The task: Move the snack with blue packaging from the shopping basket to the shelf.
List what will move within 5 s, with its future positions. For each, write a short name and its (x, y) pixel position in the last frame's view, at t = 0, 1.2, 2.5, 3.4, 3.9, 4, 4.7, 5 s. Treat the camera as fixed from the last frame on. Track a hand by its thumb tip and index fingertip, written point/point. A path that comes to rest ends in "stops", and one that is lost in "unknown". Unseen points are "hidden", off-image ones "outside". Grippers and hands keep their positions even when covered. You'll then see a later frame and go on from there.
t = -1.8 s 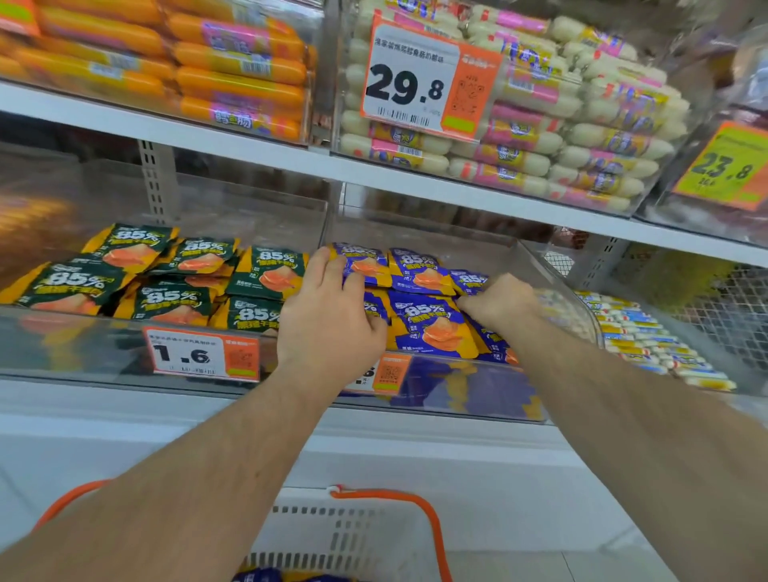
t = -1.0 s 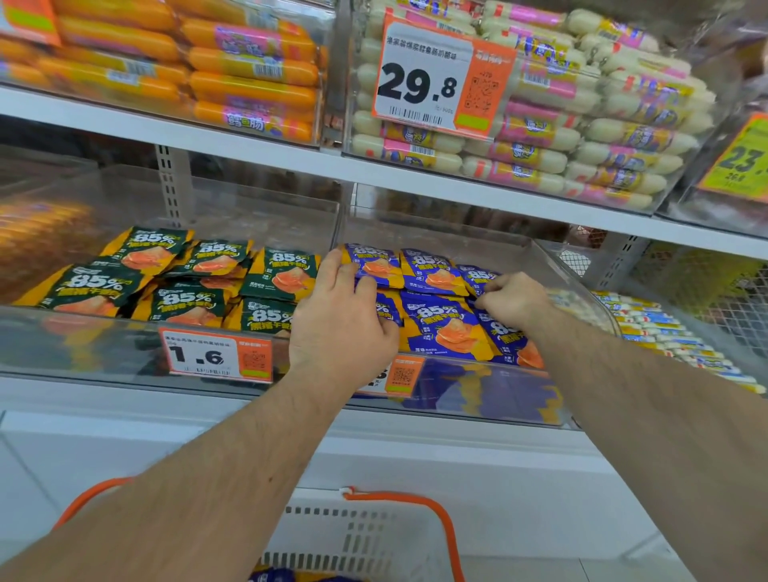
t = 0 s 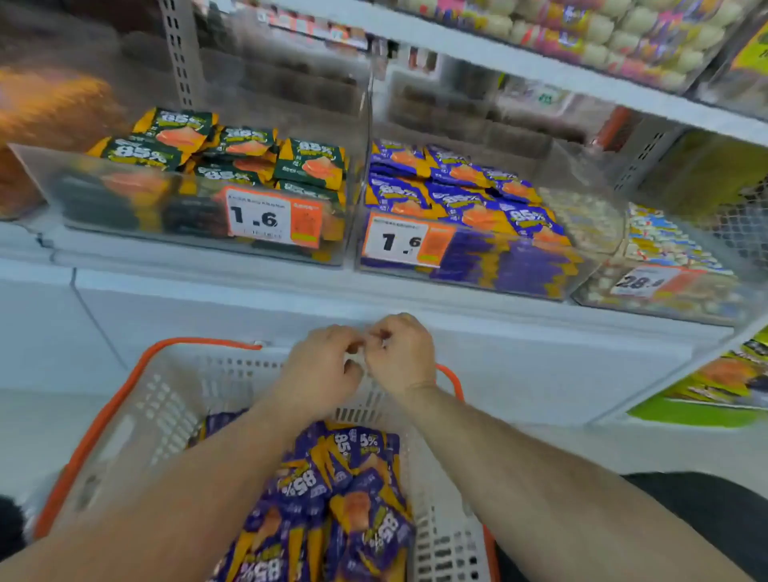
blue snack packet: (372, 523) (361, 524) (464, 223) (549, 131) (514, 165) (513, 162) (508, 167) (508, 168)
left hand: (351, 361)/(361, 346) (329, 434)/(339, 428) (443, 260)/(433, 247) (460, 186)/(444, 181) (453, 195)/(426, 190) stops
right hand: (376, 338)/(373, 341) (382, 503)/(382, 496) (415, 306)/(457, 266) (509, 177)/(547, 164) (482, 171)/(523, 190) (484, 172)/(518, 188) (497, 187)/(507, 177) (517, 187)/(511, 175)

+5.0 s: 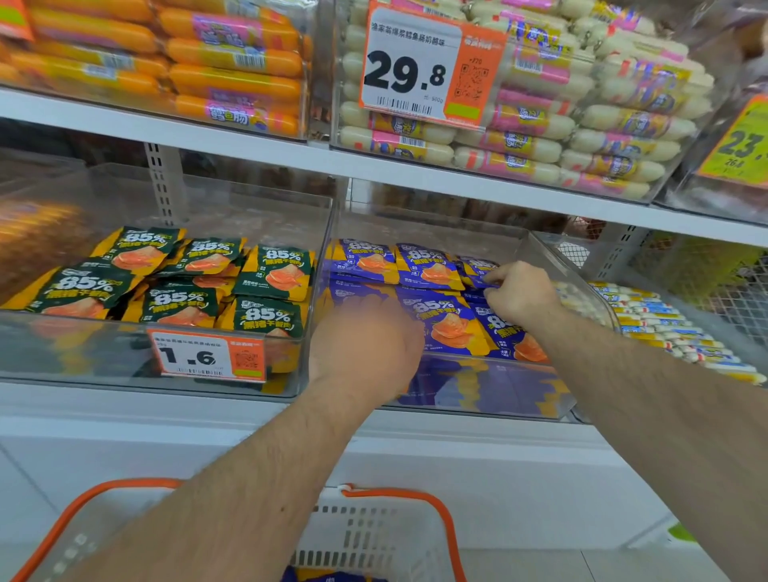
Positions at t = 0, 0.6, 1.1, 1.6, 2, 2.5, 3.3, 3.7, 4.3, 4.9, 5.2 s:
blue snack packet: hidden hidden hidden outside outside outside (305, 473) (369, 329) (351, 310) (355, 308) (365, 312)
left hand: (417, 315)/(389, 308) (418, 315)/(390, 305) (411, 316)/(408, 301) (287, 560)/(299, 541) outside outside (295, 467)/(314, 453) (304, 395)/(314, 384) (316, 431)/(325, 424) (309, 453)/(320, 443) (291, 513)/(301, 502)
right hand: (494, 289)/(486, 275) (482, 289)/(478, 276) (469, 276)/(460, 281) outside outside outside (375, 413)/(393, 403) (408, 334)/(413, 319) (376, 314)/(370, 316) (379, 314)/(380, 318) (324, 474)/(314, 472)

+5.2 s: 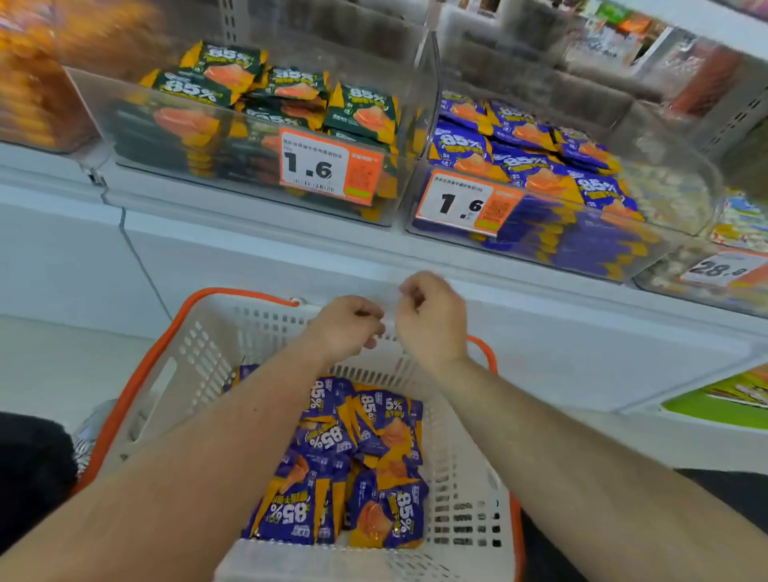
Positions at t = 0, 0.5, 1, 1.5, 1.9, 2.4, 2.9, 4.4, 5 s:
blue snack packet: (390, 511) (391, 514) (391, 468) (441, 317) (503, 192) (577, 136) (548, 167) (539, 171) (539, 171)
blue snack packet: hidden hidden (389, 502) (389, 502) hidden hidden hidden (388, 490) (397, 446)
left hand: (378, 322)/(385, 317) (370, 368)/(374, 366) (395, 389)/(387, 379) (417, 324)/(420, 328) (472, 237)/(480, 224) (477, 218)/(468, 196) (468, 243)/(464, 229) (387, 369)/(389, 363) (378, 365)/(369, 345)
right hand: (411, 294)/(402, 293) (400, 486)/(395, 485) (401, 441)/(392, 445) (467, 264)/(461, 252) (520, 251)/(532, 223) (603, 148)/(596, 134) (575, 168)/(577, 162) (403, 457)/(401, 447) (391, 441)/(401, 440)

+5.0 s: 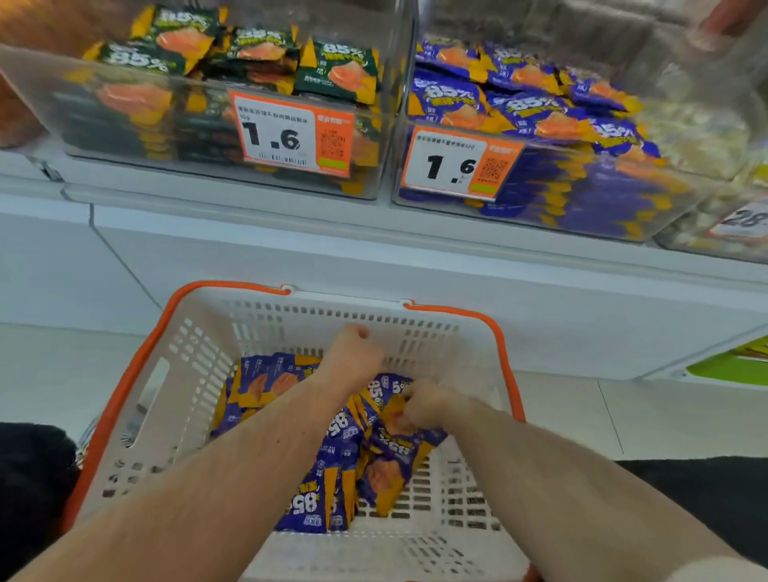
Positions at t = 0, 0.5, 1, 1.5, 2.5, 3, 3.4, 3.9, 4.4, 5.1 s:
blue snack packet: (402, 430) (433, 303) (637, 95) (652, 122) (632, 136) stops
blue snack packet: (400, 388) (400, 388) (400, 388) (400, 388) (400, 388) (401, 396) (402, 400) (417, 397) (398, 306) (490, 23)
left hand: (377, 348)/(368, 327) (400, 297)/(392, 269) (529, 109)/(505, 17) (499, 195)/(535, 100) (431, 289)/(454, 234) (343, 348)/(352, 338) (346, 350)/(353, 344) (357, 371)/(356, 360) (376, 285)/(377, 277) (413, 52)/(401, 52)
right hand: (398, 423)/(408, 422) (461, 294)/(454, 241) (668, 118)/(673, 94) (667, 123)/(688, 116) (521, 218)/(509, 214) (393, 410)/(403, 415) (398, 409)/(412, 420) (420, 388)/(428, 404) (419, 322)/(439, 291) (521, 33)/outside

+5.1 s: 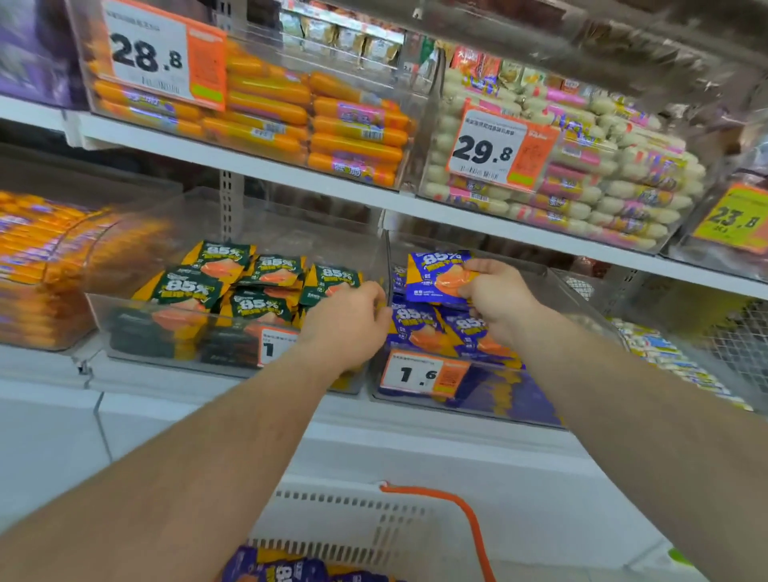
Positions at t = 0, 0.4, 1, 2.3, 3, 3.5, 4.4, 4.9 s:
blue snack packet: (439, 277) (415, 276) (409, 279) hidden (416, 282) stops
blue snack packet: hidden hidden hidden outside (365, 564) (394, 442) (487, 282) (458, 284)
left hand: (390, 304)/(381, 299) (388, 306)/(369, 329) (388, 299)/(371, 322) (301, 560)/(311, 550) (345, 535)/(336, 496) (382, 421)/(386, 417) (412, 283)/(394, 255) (407, 296)/(399, 265)
right hand: (459, 292)/(460, 267) (406, 284)/(428, 270) (408, 281)/(423, 275) outside (392, 534)/(380, 513) (414, 436)/(430, 403) (503, 299)/(509, 276) (457, 285)/(478, 290)

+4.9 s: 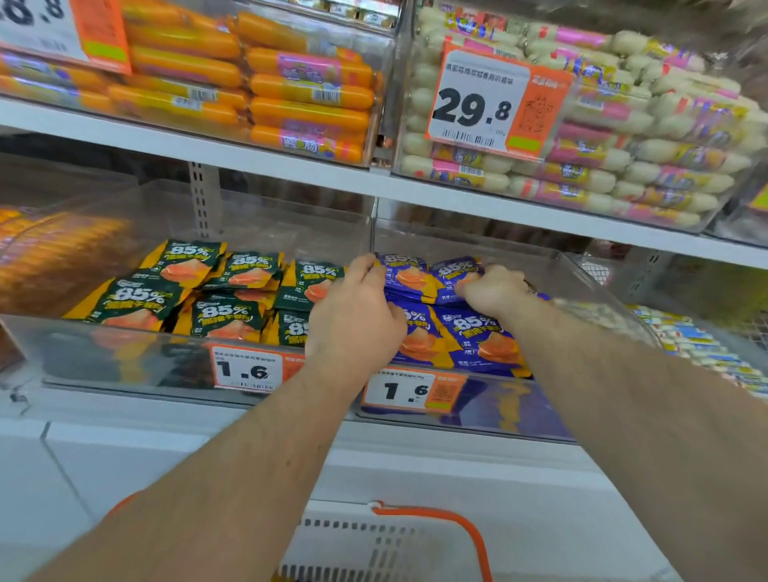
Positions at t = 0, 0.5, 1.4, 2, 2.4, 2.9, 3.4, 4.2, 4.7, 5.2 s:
blue snack packet: outside outside outside outside outside outside outside (583, 397) (543, 322) (528, 295)
left hand: (391, 297)/(381, 259) (395, 297)/(382, 257) (393, 302)/(383, 260) (304, 554)/(317, 540) outside/(318, 581) outside (344, 573)/(312, 543) (481, 330)/(466, 334) (469, 321)/(435, 298) (468, 321)/(433, 300)
right hand: (455, 279)/(480, 283) (444, 293)/(483, 291) (457, 290)/(462, 288) outside outside outside outside (543, 386)/(545, 342) unknown

